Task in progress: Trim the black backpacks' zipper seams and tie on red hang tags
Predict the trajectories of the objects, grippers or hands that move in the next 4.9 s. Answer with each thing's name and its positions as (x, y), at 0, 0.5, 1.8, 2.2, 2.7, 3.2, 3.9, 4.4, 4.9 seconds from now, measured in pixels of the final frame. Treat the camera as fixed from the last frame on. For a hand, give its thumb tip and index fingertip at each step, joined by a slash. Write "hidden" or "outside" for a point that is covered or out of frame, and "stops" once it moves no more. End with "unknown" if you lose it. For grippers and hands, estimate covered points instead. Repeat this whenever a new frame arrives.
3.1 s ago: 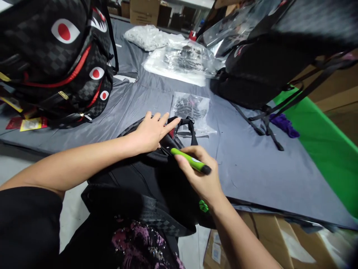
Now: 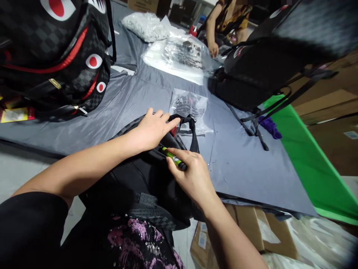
left hand: (161, 134)/(178, 119) (161, 134)/(178, 119) (162, 136)/(177, 119) (161, 134)/(177, 119) (162, 134)/(177, 119) (162, 135)/(177, 118) (161, 134)/(176, 118) (162, 134)/(176, 118) (155, 138)/(173, 117)

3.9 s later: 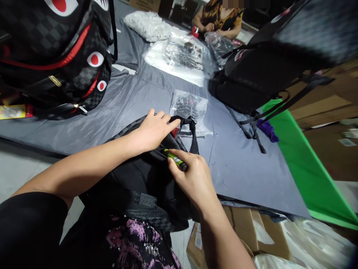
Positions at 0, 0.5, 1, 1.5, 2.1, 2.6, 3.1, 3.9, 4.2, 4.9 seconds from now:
black checkered shark backpack: (145, 181) (144, 180) (146, 182) (154, 208) (149, 193) (147, 191) (147, 187) (147, 183) (147, 183) (143, 183)
green pen-shaped trimming tool: (175, 159) (171, 158) (171, 158) (153, 195) (133, 168) (135, 161) (120, 158) (121, 153) stops
left hand: (162, 135)/(178, 120) (163, 136)/(178, 120) (156, 139)/(174, 119) (104, 160)/(137, 127) (111, 151)/(128, 109) (110, 143)/(130, 113) (106, 141)/(128, 112) (109, 138)/(127, 113) stops
right hand: (169, 158)/(165, 151) (167, 158)/(162, 149) (165, 159)/(160, 152) (144, 190)/(136, 182) (127, 169)/(122, 162) (130, 163)/(125, 154) (116, 161)/(110, 151) (117, 154)/(110, 145) stops

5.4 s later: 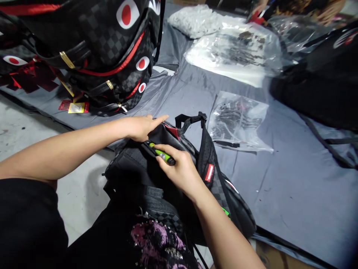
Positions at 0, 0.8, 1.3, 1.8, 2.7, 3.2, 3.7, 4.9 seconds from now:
green pen-shaped trimming tool: (162, 155) (160, 155) (161, 155) (161, 154) (164, 155) (160, 154) (155, 151) (156, 151)

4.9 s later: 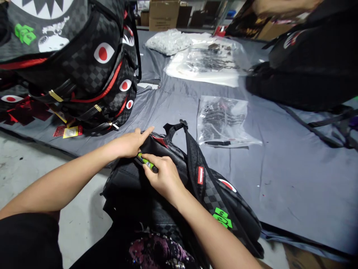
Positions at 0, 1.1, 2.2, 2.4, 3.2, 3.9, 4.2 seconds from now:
black checkered shark backpack: (173, 202) (162, 193) (176, 211) (176, 211) (168, 203) (160, 198) (160, 198)
green pen-shaped trimming tool: (148, 163) hidden (230, 172) (205, 175) (184, 159) (172, 151) (248, 190)
red and black hang tag: hidden (217, 142) (192, 163) (172, 160) hidden hidden hidden
left hand: (139, 148)/(154, 128) (139, 148)/(152, 127) (173, 160)/(176, 149) (166, 165)/(165, 166) (134, 164)/(126, 148) (132, 163)/(125, 147) (135, 162)/(129, 149)
right hand: (146, 165)/(141, 157) (224, 149)/(223, 143) (212, 162)/(202, 156) (182, 168)/(180, 171) unknown

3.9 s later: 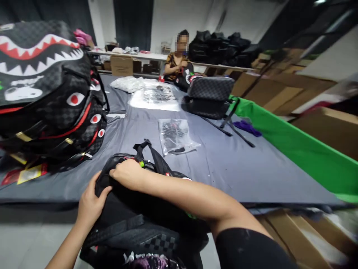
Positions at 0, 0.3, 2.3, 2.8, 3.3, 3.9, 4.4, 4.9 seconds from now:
black checkered shark backpack: (143, 213) (140, 212) (253, 150) stops
black checkered shark backpack: (39, 78) (39, 78) (39, 76) hidden (144, 201) (146, 184) (152, 188) (152, 182)
green pen-shaped trimming tool: (143, 164) (193, 177) hidden hidden (186, 193) (187, 188) (188, 184) (190, 196)
left hand: (111, 184)/(102, 171) (114, 182)/(107, 172) (70, 96)/(63, 96) unknown
right hand: (120, 174)/(120, 176) (161, 178)/(158, 178) unknown

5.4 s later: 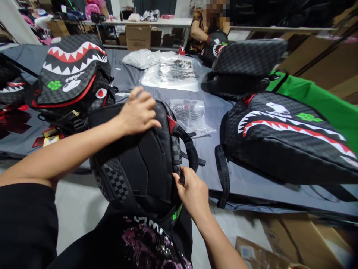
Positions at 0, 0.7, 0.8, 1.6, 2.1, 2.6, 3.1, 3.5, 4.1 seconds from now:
black checkered shark backpack: (139, 157) (134, 156) (134, 156) (130, 152) stops
green pen-shaped trimming tool: (182, 178) (184, 165) (186, 165) (183, 157) (182, 157) (181, 152) (181, 152) (181, 154) (183, 157)
left hand: (164, 133)/(151, 126) (162, 155)/(158, 147) (163, 156)/(159, 148) (162, 158)/(158, 153) stops
right hand: (176, 174)/(177, 171) (175, 155)/(175, 149) (176, 156)/(177, 153) (167, 152)/(168, 154) (166, 151)/(167, 154) (166, 149)/(167, 153) (166, 148)/(167, 153) (167, 149)/(167, 153) (168, 151)/(168, 154)

